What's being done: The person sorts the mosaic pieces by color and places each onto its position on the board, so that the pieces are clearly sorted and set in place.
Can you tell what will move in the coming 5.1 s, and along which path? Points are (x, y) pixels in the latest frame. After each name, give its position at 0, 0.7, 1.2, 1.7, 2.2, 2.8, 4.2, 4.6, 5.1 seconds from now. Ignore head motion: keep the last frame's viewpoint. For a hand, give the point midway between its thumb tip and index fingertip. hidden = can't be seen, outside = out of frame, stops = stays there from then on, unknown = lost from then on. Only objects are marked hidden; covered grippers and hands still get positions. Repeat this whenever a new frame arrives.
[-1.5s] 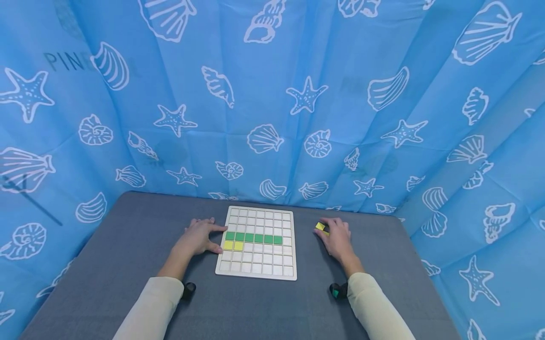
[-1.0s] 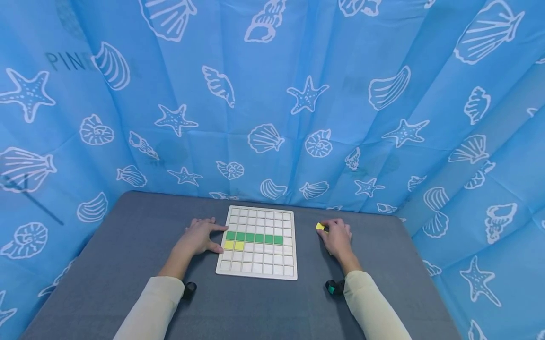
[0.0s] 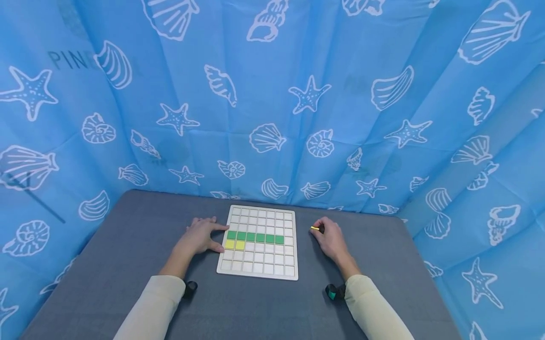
yellow square mosaic tile: (315, 229) (293, 231) (280, 235) (268, 240) (255, 244) (250, 244) stops
right hand: (318, 228) (296, 231) (284, 235) (272, 239) (262, 243) (256, 243) (258, 236) (265, 231) (275, 231)

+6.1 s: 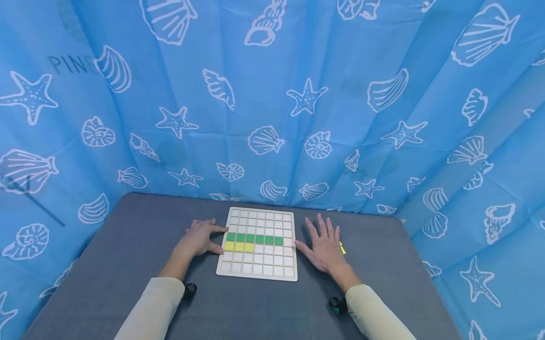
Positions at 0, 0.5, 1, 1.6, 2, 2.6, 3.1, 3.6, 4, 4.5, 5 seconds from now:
yellow square mosaic tile: (326, 236) (326, 236) (326, 236) (325, 236) (325, 236) (318, 231) (307, 233) (296, 238) (281, 241) (265, 245) (258, 247)
right hand: (307, 231) (323, 232) (331, 234) (331, 237) (331, 237) (324, 231) (313, 231) (303, 235) (288, 240) (272, 244) (265, 246)

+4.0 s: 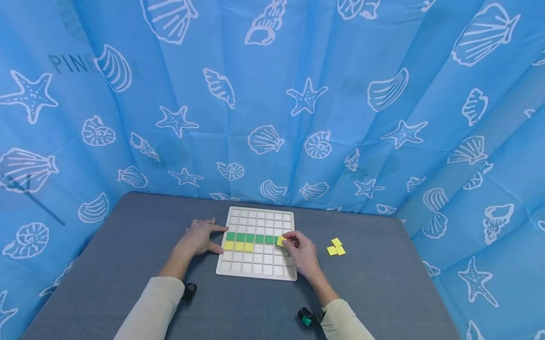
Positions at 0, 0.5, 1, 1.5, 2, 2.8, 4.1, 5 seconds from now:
yellow square mosaic tile: (281, 241) (265, 245) (258, 246) stops
right hand: (288, 239) (272, 244) (265, 245) (264, 249) (264, 245) (277, 238) (317, 233) (341, 238)

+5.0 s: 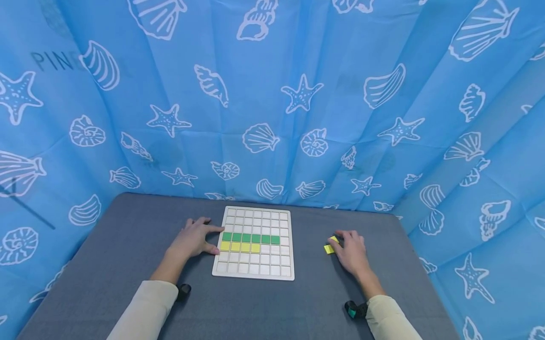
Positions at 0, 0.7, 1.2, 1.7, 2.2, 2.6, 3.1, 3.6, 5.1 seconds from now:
yellow square mosaic tile: (334, 240) (333, 239) (332, 234) (317, 235) (305, 237) (295, 239) (280, 241) (269, 243) (263, 249)
right hand: (339, 236) (339, 240) (336, 234) (322, 233) (312, 234) (301, 237) (286, 240) (275, 243) (272, 240)

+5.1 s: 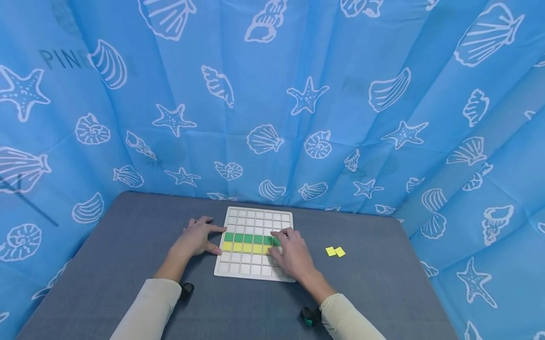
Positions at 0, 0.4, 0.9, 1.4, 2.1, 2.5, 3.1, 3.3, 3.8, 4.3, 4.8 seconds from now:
yellow square mosaic tile: (330, 251) (330, 251) (330, 251) (330, 251) (330, 251) (330, 251) (330, 251) (331, 251) (328, 249) (321, 247) (309, 244)
right hand: (275, 241) (280, 237) (295, 234) (310, 234) (329, 240) (335, 245) (336, 251) (336, 251) (333, 249) (327, 244) (315, 243)

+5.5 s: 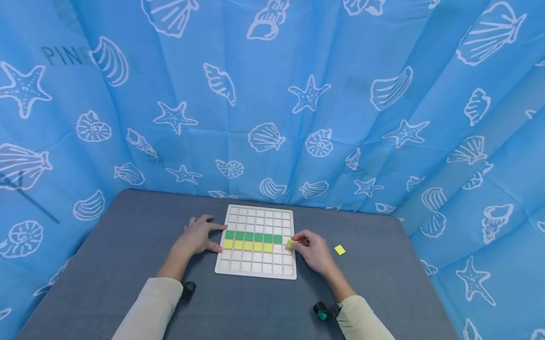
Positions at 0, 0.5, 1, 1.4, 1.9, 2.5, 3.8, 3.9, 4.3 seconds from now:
yellow square mosaic tile: (290, 244) (281, 244) (278, 246) stops
right hand: (297, 242) (288, 244) (284, 246) (283, 248) (285, 242) (291, 235) (326, 239) (328, 241) (338, 242)

